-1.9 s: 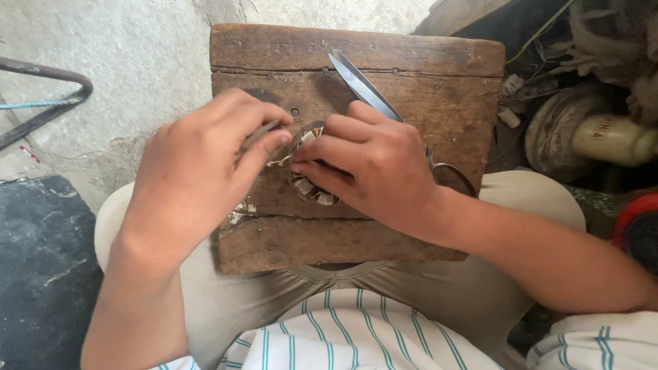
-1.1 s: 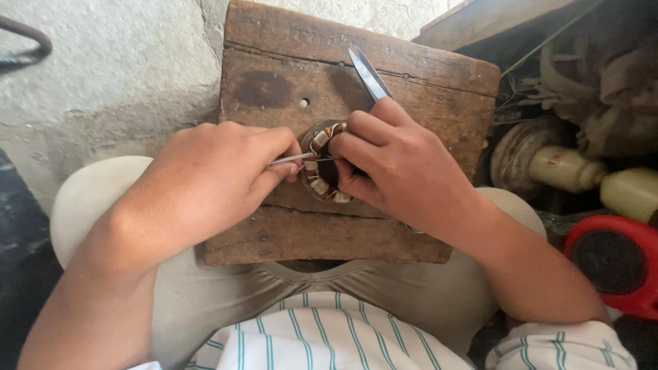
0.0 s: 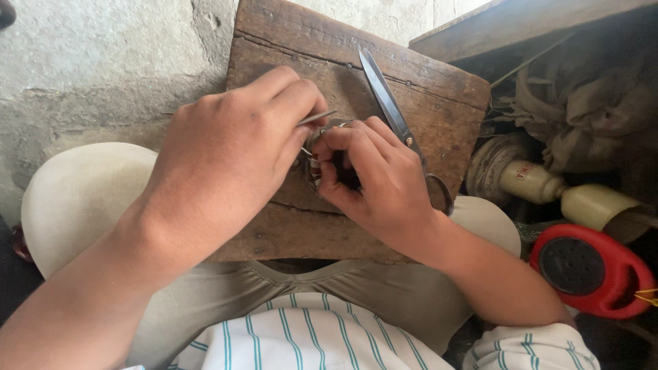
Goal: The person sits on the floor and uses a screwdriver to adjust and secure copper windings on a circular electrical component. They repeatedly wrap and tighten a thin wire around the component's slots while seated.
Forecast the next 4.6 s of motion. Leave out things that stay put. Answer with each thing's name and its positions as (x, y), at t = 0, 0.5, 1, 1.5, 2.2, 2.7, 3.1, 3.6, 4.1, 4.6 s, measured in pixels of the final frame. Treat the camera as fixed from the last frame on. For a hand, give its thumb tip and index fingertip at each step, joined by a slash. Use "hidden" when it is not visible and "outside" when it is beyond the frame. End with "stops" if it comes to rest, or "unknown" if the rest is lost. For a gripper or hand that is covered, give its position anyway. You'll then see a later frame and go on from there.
right hand: (326, 161)/(329, 144) (330, 170)/(337, 159) (323, 169)/(328, 153) (336, 162)/(338, 146) (324, 166)/(331, 154) (336, 168)/(342, 155) (329, 169)/(326, 139) (344, 169)/(354, 173) (331, 169)/(333, 149) (338, 171)/(322, 149)

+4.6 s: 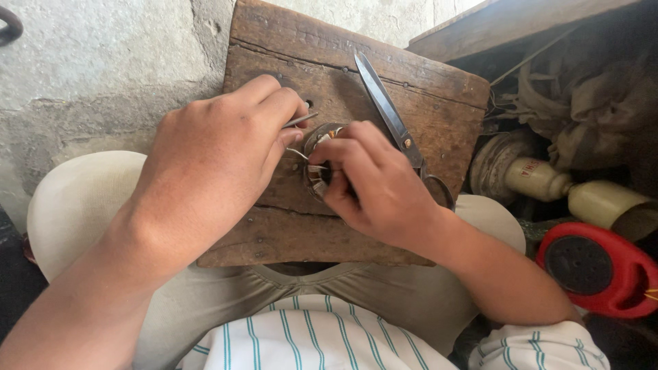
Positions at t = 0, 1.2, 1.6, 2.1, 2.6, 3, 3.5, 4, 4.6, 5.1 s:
yellow-handled screwdriver: (295, 121) (299, 123) (303, 124) (302, 123) (303, 124) (304, 125) (306, 138) (306, 148) (301, 136) (302, 133)
white binding string: (301, 155) (301, 159) (299, 160) (302, 157) (298, 155) (329, 164) (330, 165) (326, 175) (311, 164) (301, 164)
left hand: (302, 133)/(288, 120) (303, 134)/(292, 119) (304, 135)/(292, 123) (304, 134)/(293, 119) (302, 134)/(290, 122) (304, 137)/(293, 122) (315, 151)/(307, 134) (319, 156)/(315, 145) (313, 151)/(298, 137) (308, 144)/(295, 133)
right hand: (333, 171)/(315, 149) (321, 171)/(322, 154) (322, 175)/(305, 150) (325, 173)/(318, 152) (317, 174)/(317, 156) (342, 150)/(340, 138) (344, 163)/(336, 143) (332, 212)/(352, 201) (324, 177)/(333, 166) (323, 181)/(330, 171)

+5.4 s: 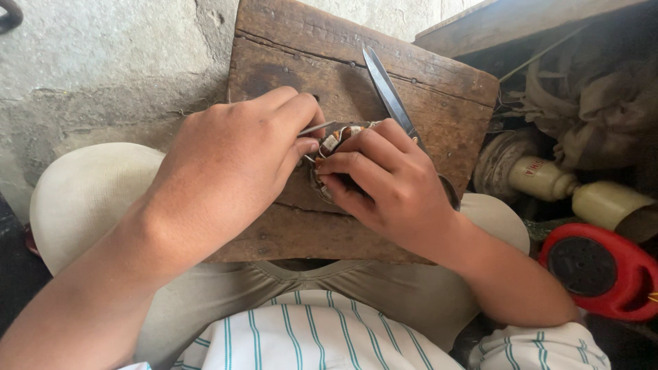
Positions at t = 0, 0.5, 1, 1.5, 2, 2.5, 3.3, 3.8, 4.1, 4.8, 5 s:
yellow-handled screwdriver: (311, 129) (309, 125) (309, 126) (311, 127) (305, 125) (318, 140) (281, 98) (315, 125) (311, 124) (310, 138) (321, 149)
white binding string: (309, 159) (308, 157) (308, 156) (311, 154) (309, 155) (323, 161) (355, 155) (370, 105) (370, 106) (329, 163) (344, 157)
left hand: (315, 142)/(303, 129) (312, 137)/(297, 126) (310, 139)/(296, 128) (310, 139)/(299, 127) (310, 137)/(298, 124) (323, 167)/(315, 136) (324, 95)/(316, 78) (321, 140)/(308, 127) (318, 139)/(300, 126) (322, 174)/(317, 144) (319, 170)/(306, 157)
right hand: (330, 178)/(329, 167) (329, 173)/(333, 165) (328, 170)/(331, 165) (331, 170)/(336, 162) (333, 161)/(334, 146) (348, 149)/(356, 132) (385, 137)/(403, 102) (324, 175)/(329, 166) (327, 172)/(329, 163) (349, 162)/(355, 151) (347, 163)/(356, 144)

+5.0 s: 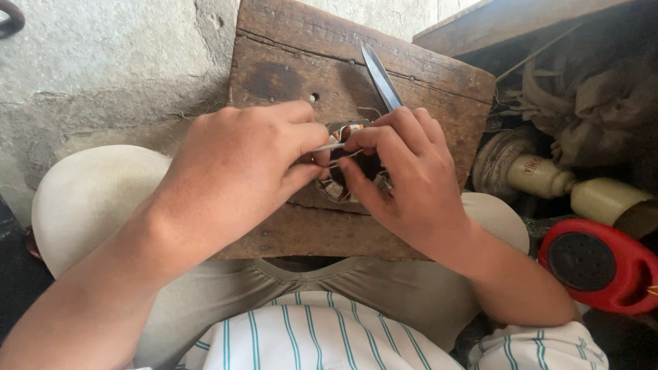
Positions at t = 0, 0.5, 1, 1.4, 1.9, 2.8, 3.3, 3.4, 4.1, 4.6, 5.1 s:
yellow-handled screwdriver: (322, 149) (311, 138) (310, 128) (309, 120) (310, 128) (316, 132) (314, 130) (313, 132) (318, 139) (325, 135) (326, 134)
white binding string: (344, 157) (329, 164) (337, 161) (359, 108) (363, 106) (344, 153) (363, 145) (378, 134) (354, 146) (337, 158) (324, 172)
left hand: (320, 170)/(307, 157) (335, 197)/(319, 143) (315, 111)/(338, 148) (320, 138)/(310, 124) (312, 175)/(304, 139) (319, 156)/(317, 143) (314, 152)/(310, 137) (314, 150)/(309, 138) (328, 166)/(323, 133) (313, 173)/(317, 134) (314, 182)/(320, 132)
right hand: (348, 163)/(357, 143) (342, 171)/(353, 161) (357, 159)/(370, 146) (332, 183)/(331, 169) (332, 174)/(335, 160) (357, 162)/(369, 149) (316, 187)/(329, 177) (316, 189)/(330, 180) (371, 151)/(393, 143) (337, 176)/(356, 169) (333, 187)/(341, 155)

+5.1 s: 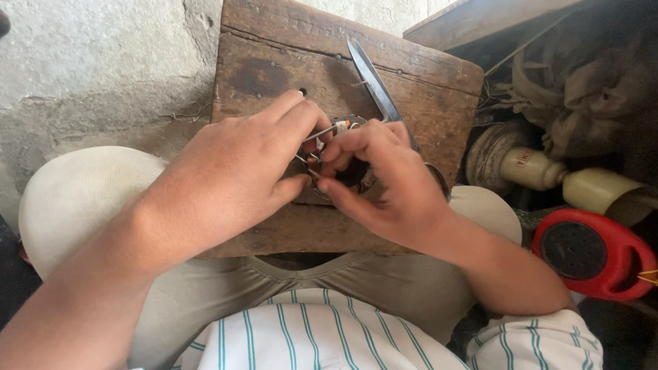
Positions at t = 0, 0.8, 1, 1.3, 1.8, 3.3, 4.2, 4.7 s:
yellow-handled screwdriver: (316, 135) (303, 114) (305, 117) (312, 118) stops
white binding string: (315, 173) (380, 106) (380, 106) (380, 104) (380, 105) (381, 113) (375, 110) (378, 115)
left hand: (305, 183)/(309, 132) (315, 133)/(297, 121) (313, 141)/(296, 127) (314, 147)/(298, 132) (317, 150)/(299, 128) (315, 150)/(297, 131) (314, 146)/(296, 124) (315, 144)/(299, 123)
right hand: (324, 187)/(331, 155) (343, 181)/(346, 164) (337, 188)/(320, 178) (335, 190)/(325, 175) (332, 199)/(328, 187) (312, 199)/(325, 182) (327, 190)/(311, 171) (331, 186)/(325, 185)

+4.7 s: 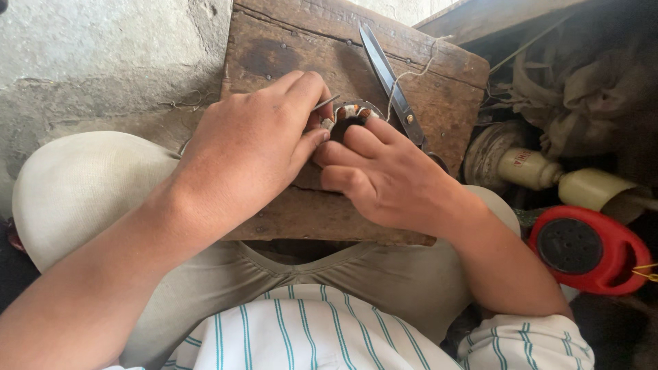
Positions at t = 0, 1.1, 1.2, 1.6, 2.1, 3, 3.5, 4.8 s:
yellow-handled screwdriver: (323, 104) (327, 118) (325, 118) (324, 137) (206, 120) (279, 70) (377, 143) (421, 92)
white binding string: (390, 104) (356, 146) (341, 162) (330, 135) (336, 97) (327, 101) (290, 43) (281, 44)
round stator with copper windings: (349, 138) (350, 144) (350, 144) (346, 146) (347, 146) (351, 145) (348, 154) (348, 140)
left hand: (325, 132)/(310, 110) (319, 151)/(316, 124) (320, 148)/(313, 124) (320, 151)/(320, 132) (233, 4)/(251, 17) (289, 97)/(275, 63) (393, 148)/(402, 132) (328, 123)/(319, 117)
right hand: (340, 175)/(335, 173) (341, 165)/(355, 138) (327, 183)/(345, 151) (336, 165)/(353, 152) (355, 152)/(368, 143) (352, 140)/(360, 125) (353, 178)/(370, 139) (335, 172)/(332, 156)

